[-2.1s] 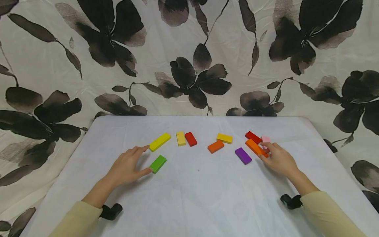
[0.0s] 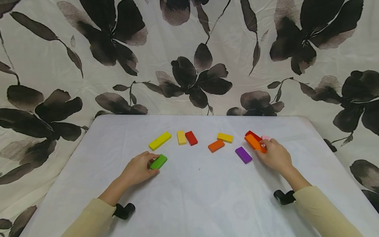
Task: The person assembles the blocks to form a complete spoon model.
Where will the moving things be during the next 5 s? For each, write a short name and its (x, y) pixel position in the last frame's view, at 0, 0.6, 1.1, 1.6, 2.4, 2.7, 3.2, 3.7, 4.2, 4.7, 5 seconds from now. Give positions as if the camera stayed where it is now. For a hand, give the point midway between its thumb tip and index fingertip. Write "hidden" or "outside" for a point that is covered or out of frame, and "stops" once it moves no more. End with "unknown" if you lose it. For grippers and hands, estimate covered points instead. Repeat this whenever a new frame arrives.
long orange block: (256, 144) (242, 151) (227, 160) (218, 167) (214, 168) (215, 169) (211, 171) (207, 174) stops
green block: (158, 162) (159, 162) (159, 162) (159, 162) (159, 162) (159, 162) (159, 162) (159, 162) (159, 162) (163, 159) (170, 156)
left hand: (152, 163) (152, 163) (152, 163) (152, 163) (152, 163) (152, 163) (152, 163) (152, 163) (152, 163) (155, 160) (161, 157)
right hand: (250, 148) (236, 155) (221, 165) (211, 170) (207, 169) (208, 172) (203, 175) (199, 178) stops

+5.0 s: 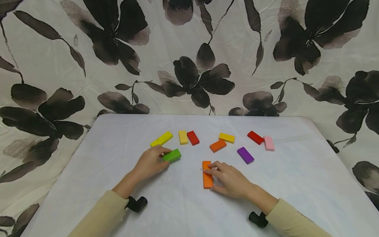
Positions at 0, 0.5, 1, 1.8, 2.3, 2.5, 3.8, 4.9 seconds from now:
green block: (172, 156) (188, 152) (199, 154) (206, 156) stops
left hand: (163, 157) (178, 152) (189, 153) (196, 156) stops
right hand: (199, 178) (198, 178) (199, 178) (198, 178) (198, 178) (198, 178) (204, 168) (210, 145)

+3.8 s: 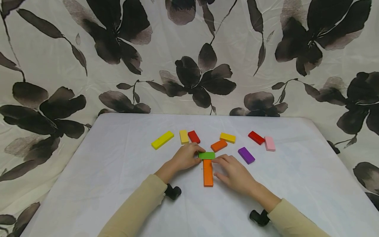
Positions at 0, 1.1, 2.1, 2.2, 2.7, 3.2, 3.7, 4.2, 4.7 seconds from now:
short orange block: (219, 145) (219, 145) (220, 145) (220, 145) (218, 155) (217, 167) (213, 186) (211, 196) (210, 196)
right hand: (205, 167) (211, 145) (210, 144) (210, 145) (208, 154) (207, 168) (203, 185) (200, 195) (199, 195)

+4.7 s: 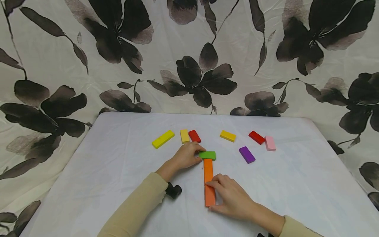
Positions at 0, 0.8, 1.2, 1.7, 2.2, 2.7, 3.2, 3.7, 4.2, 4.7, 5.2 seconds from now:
purple block: (247, 155) (247, 155) (247, 155) (247, 155) (247, 155) (247, 155) (247, 156) (247, 156) (246, 156) (245, 158) (240, 166)
left hand: (195, 155) (196, 155) (195, 155) (194, 155) (196, 161) (201, 170) stops
right hand: (200, 195) (198, 195) (197, 196) (201, 191) (215, 173) (231, 156) (237, 154) (238, 154) (237, 154) (235, 157) (230, 165)

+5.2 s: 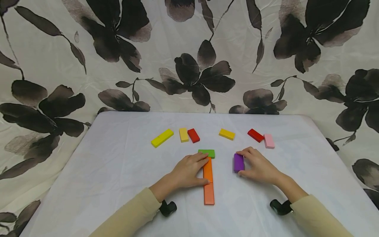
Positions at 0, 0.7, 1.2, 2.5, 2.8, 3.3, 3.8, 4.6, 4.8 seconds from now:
purple block: (239, 163) (227, 184) (217, 203) (211, 214) stops
right hand: (229, 162) (217, 183) (207, 202) (199, 214) (199, 214) (199, 214) (200, 214) (215, 183) (217, 172)

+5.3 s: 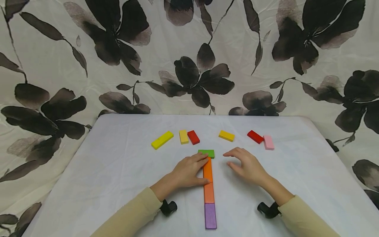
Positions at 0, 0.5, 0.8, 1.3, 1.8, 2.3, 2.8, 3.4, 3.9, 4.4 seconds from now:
left hand: (201, 169) (201, 169) (201, 169) (201, 169) (201, 169) (199, 168) (183, 150) (160, 138) (153, 141) (152, 140)
right hand: (218, 159) (219, 150) (216, 151) (205, 156) (202, 161) stops

